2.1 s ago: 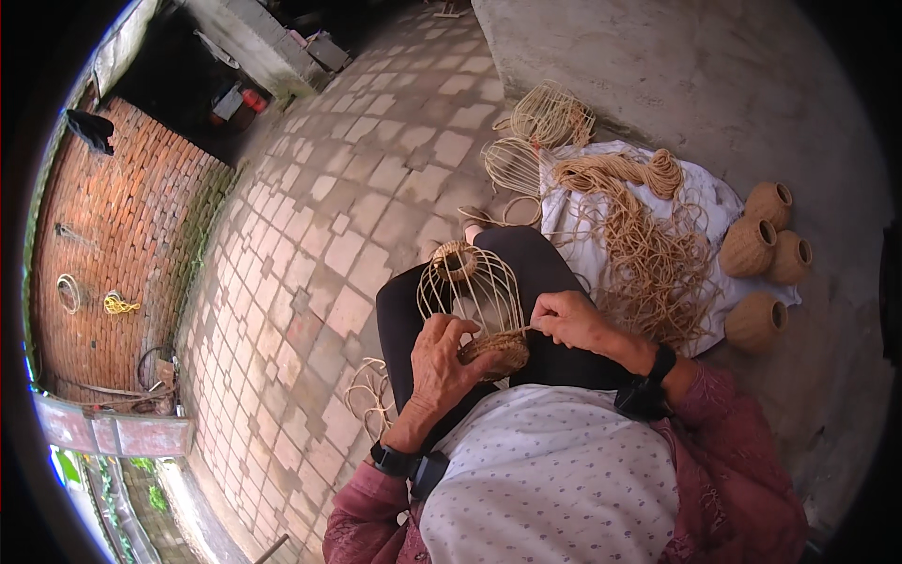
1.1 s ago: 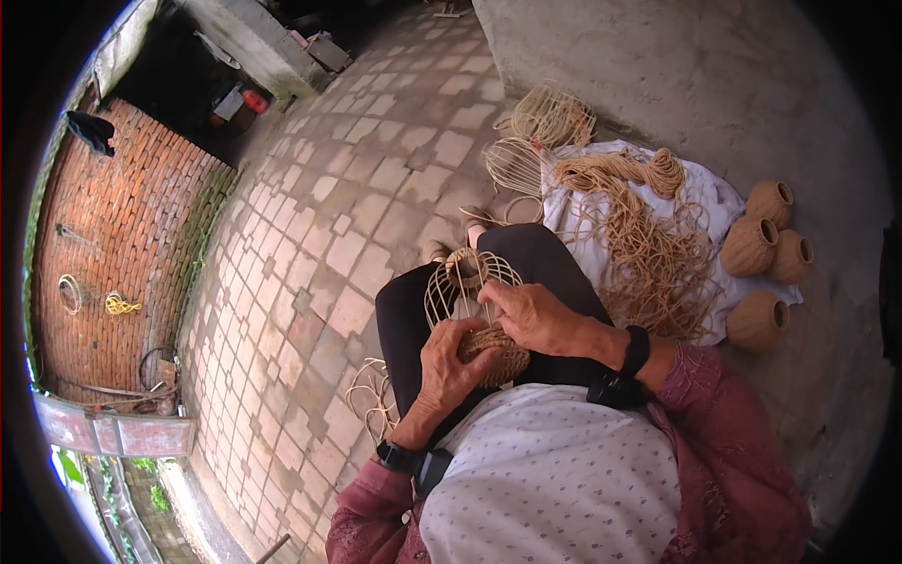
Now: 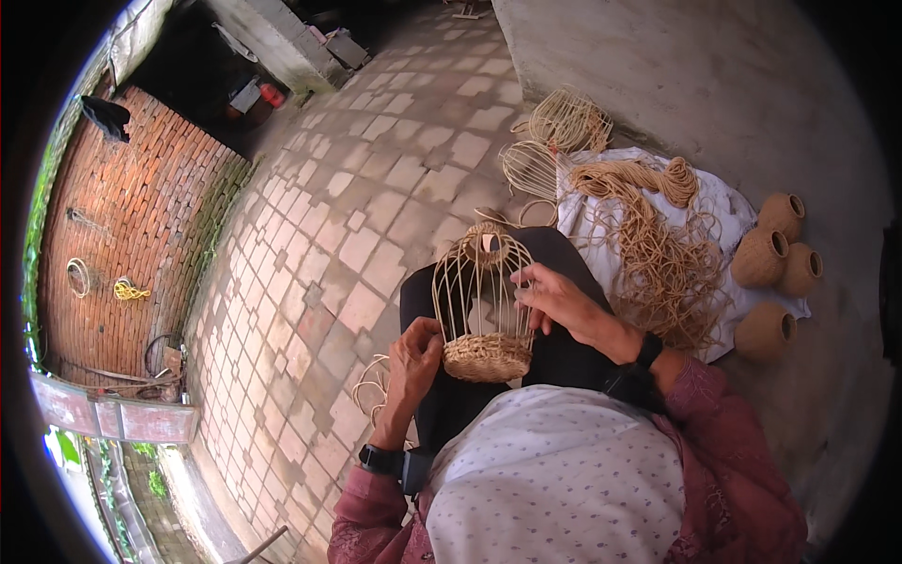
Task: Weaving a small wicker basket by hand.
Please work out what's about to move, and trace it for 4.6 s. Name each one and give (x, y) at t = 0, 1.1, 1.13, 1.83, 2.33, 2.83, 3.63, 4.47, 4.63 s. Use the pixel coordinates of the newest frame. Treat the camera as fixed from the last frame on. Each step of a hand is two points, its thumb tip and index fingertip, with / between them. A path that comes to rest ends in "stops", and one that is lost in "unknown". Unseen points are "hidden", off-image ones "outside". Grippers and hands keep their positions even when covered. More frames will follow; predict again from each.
short tan weaving strand: (519, 289) (481, 311) (480, 314) (529, 287) (490, 293) (536, 297) (475, 264) (565, 270) (561, 276)
left hand: (436, 336)/(438, 332) (498, 360)/(480, 339) (498, 361)/(480, 340) (481, 342)/(468, 330) (496, 337)/(484, 333) (501, 334)/(491, 325) (518, 349)/(495, 320) (518, 340)/(511, 333) (517, 334)/(510, 330)
right hand: (520, 294)/(515, 286) (518, 306)/(490, 301) (514, 307)/(486, 304) (512, 313)/(498, 312) (481, 292)/(485, 288) (555, 314)/(555, 319) (492, 278)/(491, 268) (572, 288)/(566, 303) (561, 266)/(558, 272)

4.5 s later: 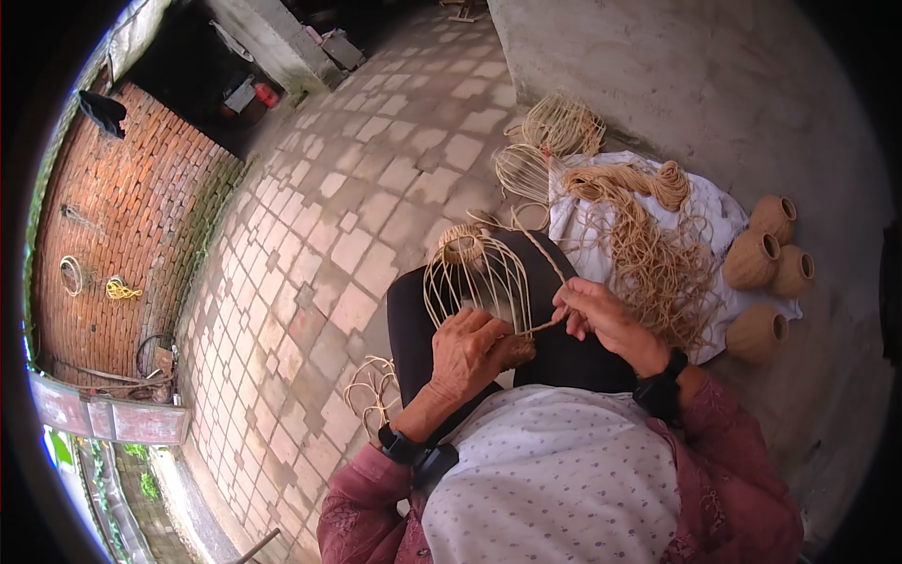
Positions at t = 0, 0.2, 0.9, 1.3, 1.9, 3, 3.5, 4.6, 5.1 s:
short tan weaving strand: (557, 272) (553, 278) (432, 292) (547, 279) (513, 253) (549, 297) (487, 276) (494, 257) (476, 291)
left hand: (511, 342)/(504, 334) (509, 335)/(503, 331) (483, 342)/(475, 343) (499, 363)/(480, 345) (502, 331)/(496, 331) (504, 328)/(499, 325) (501, 323)/(498, 323) (485, 325)/(491, 315) (460, 335)/(458, 331)
right hand: (564, 290)/(558, 304) (552, 268)/(550, 274) (467, 290)/(460, 283) (544, 306)/(539, 313) (504, 260)/(503, 265) (552, 285)/(552, 292) (494, 282)/(493, 284) (503, 272)/(504, 273) (505, 299)/(498, 287)

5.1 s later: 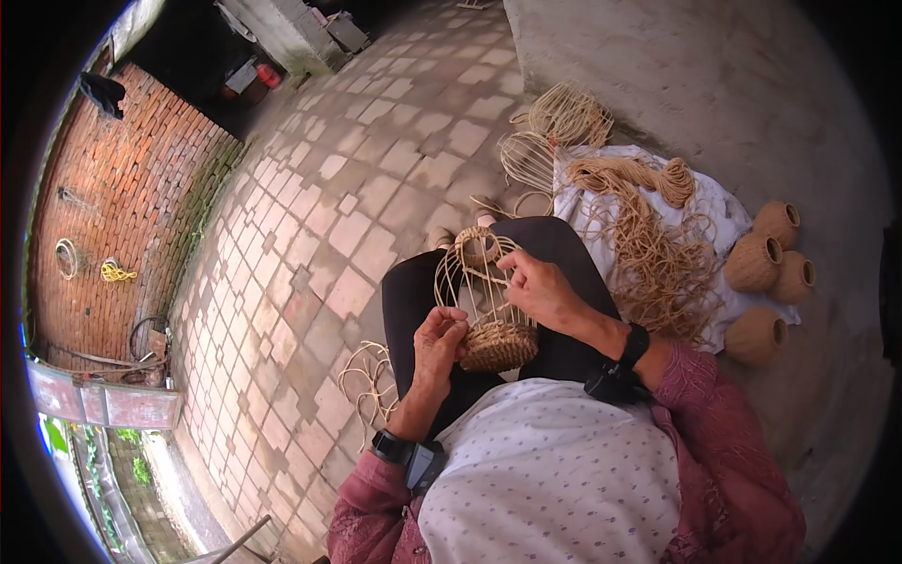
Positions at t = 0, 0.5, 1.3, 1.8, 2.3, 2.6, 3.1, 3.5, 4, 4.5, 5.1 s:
partly woven wicker basket: (486, 300) (488, 299) (479, 303) (487, 297) (489, 299) (476, 308) (482, 304) (480, 309) (478, 293) (482, 292) (475, 284)
short tan weaving strand: (483, 276) (496, 265) hidden hidden (426, 224) (384, 288) hidden hidden hidden hidden hidden
long tan weaving strand: hidden hidden hidden (613, 306) (607, 303) (570, 297) (577, 326) (701, 121) (775, 137) (557, 299) (520, 308)
left hand: (464, 322)/(463, 317) (483, 320)/(478, 310) (467, 311)/(457, 320) (478, 313)/(468, 318) (477, 299)/(488, 309) (413, 299)/(432, 309) (503, 306)/(504, 302) (491, 282)/(489, 284) (445, 299)/(449, 298) (471, 295)/(473, 282) (498, 309)/(513, 286)
right hand: (512, 287)/(506, 273) (517, 285)/(516, 270) (657, 332)/(653, 333) (623, 285)/(620, 289) (523, 346)/(515, 338) (604, 296)/(605, 288) (568, 245)/(547, 256) (756, 61)/(745, 56) (803, 53)/(793, 33) (563, 306)/(565, 299) (522, 312)/(523, 308)

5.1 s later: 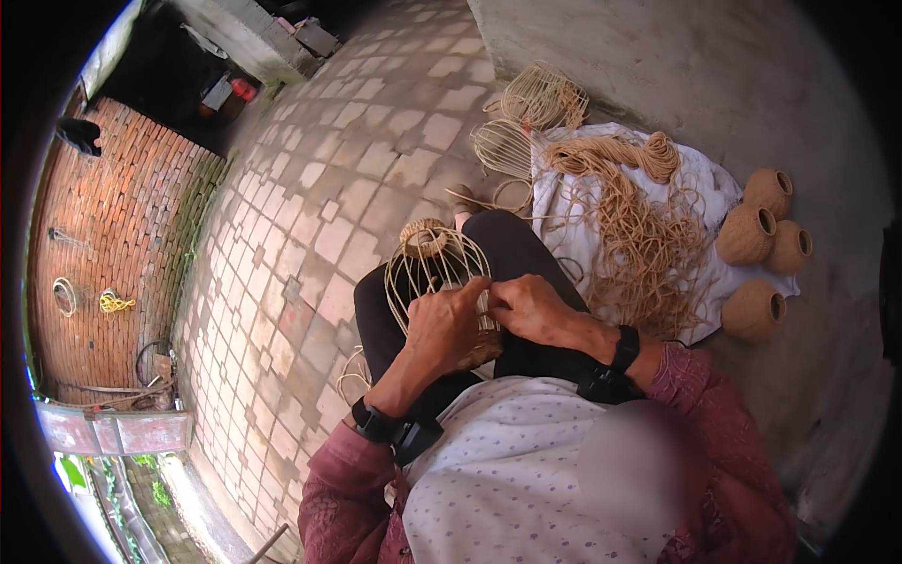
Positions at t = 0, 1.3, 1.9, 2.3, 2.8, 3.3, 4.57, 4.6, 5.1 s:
partly woven wicker basket: (443, 289) (439, 297) (440, 305) stops
short tan weaving strand: hidden hidden (431, 308) (433, 303) (435, 297) (438, 291) stops
long tan weaving strand: (492, 309) (512, 258) (512, 269) (510, 276) (470, 307) (523, 268) (448, 323) (447, 324) (443, 329)
left hand: (467, 312)/(481, 287) (450, 304)/(456, 275) (423, 323)/(414, 298) (457, 318)/(461, 297) (447, 331)/(447, 316) (433, 323)/(433, 315) (441, 326)/(437, 306) stops
right hand: (493, 313)/(495, 308) (474, 304)/(469, 287) (454, 313)/(451, 310) (471, 317)/(473, 316) (479, 304)/(480, 301) (471, 300)/(473, 295) (466, 321)/(455, 320) (464, 322)/(453, 322) (461, 325)/(443, 324)

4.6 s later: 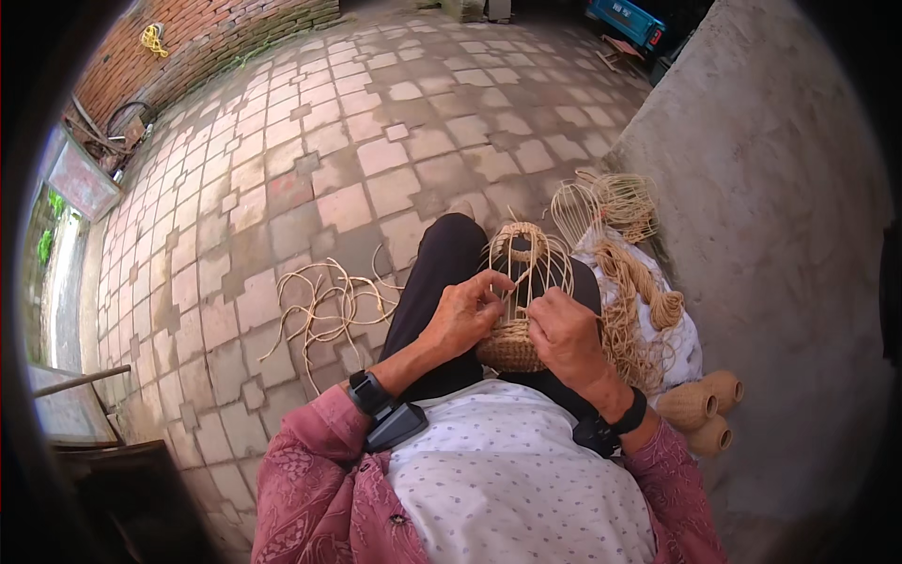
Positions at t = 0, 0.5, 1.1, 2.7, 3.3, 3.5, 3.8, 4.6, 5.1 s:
long tan weaving strand: (524, 312) (514, 313) (531, 314) (523, 323) (560, 324) (593, 314) (558, 337) (538, 322) (514, 324)
left hand: (497, 308)/(507, 289) (496, 304)/(507, 290) (511, 313)/(518, 309) (513, 325)/(508, 323) (509, 326)/(499, 326) (504, 325)/(496, 323) (495, 323)/(488, 322) (504, 327)/(497, 329) (495, 326)/(502, 325)
right hand: (537, 321)/(536, 315) (531, 321)/(521, 310) (545, 310)/(545, 306) (532, 331)/(535, 324) (576, 337)/(576, 316) (562, 342)/(564, 313) (560, 345)/(564, 328) (553, 329)/(544, 320) (526, 327)/(525, 324)

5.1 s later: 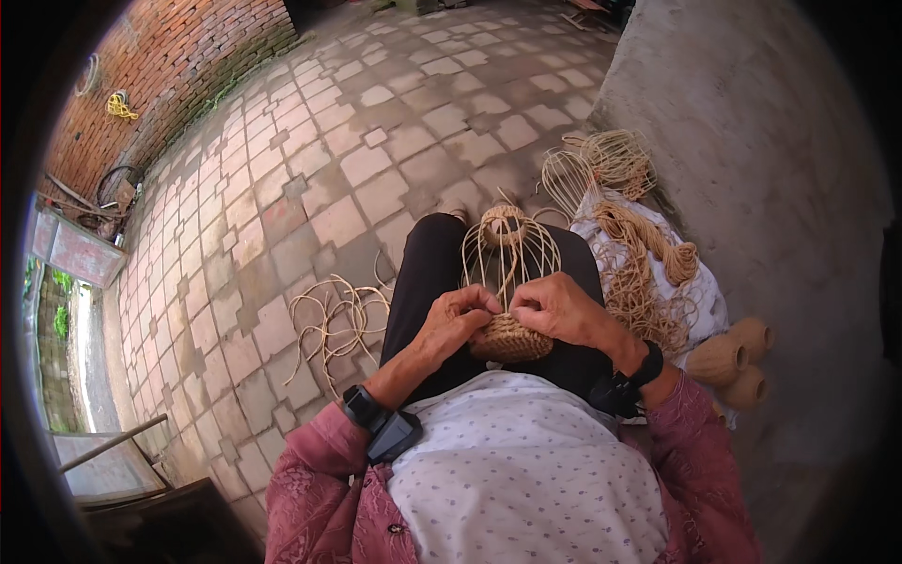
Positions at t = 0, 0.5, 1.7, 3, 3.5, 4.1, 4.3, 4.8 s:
long tan weaving strand: (507, 312) (505, 310) (513, 312) (497, 302) (518, 287) (536, 295) (530, 298) (499, 258)
left hand: (488, 317)/(497, 314) (499, 318)/(499, 315) (502, 318)/(497, 318) (489, 307)/(501, 295) (502, 305)/(504, 302) (516, 308)/(510, 310) stops
right hand: (520, 313)/(519, 309) (518, 315)/(520, 309) (528, 312)/(529, 306) (511, 309)/(508, 303) (526, 263)/(541, 252) (552, 287)/(561, 305) (539, 271)/(549, 285) (511, 249)/(517, 252)

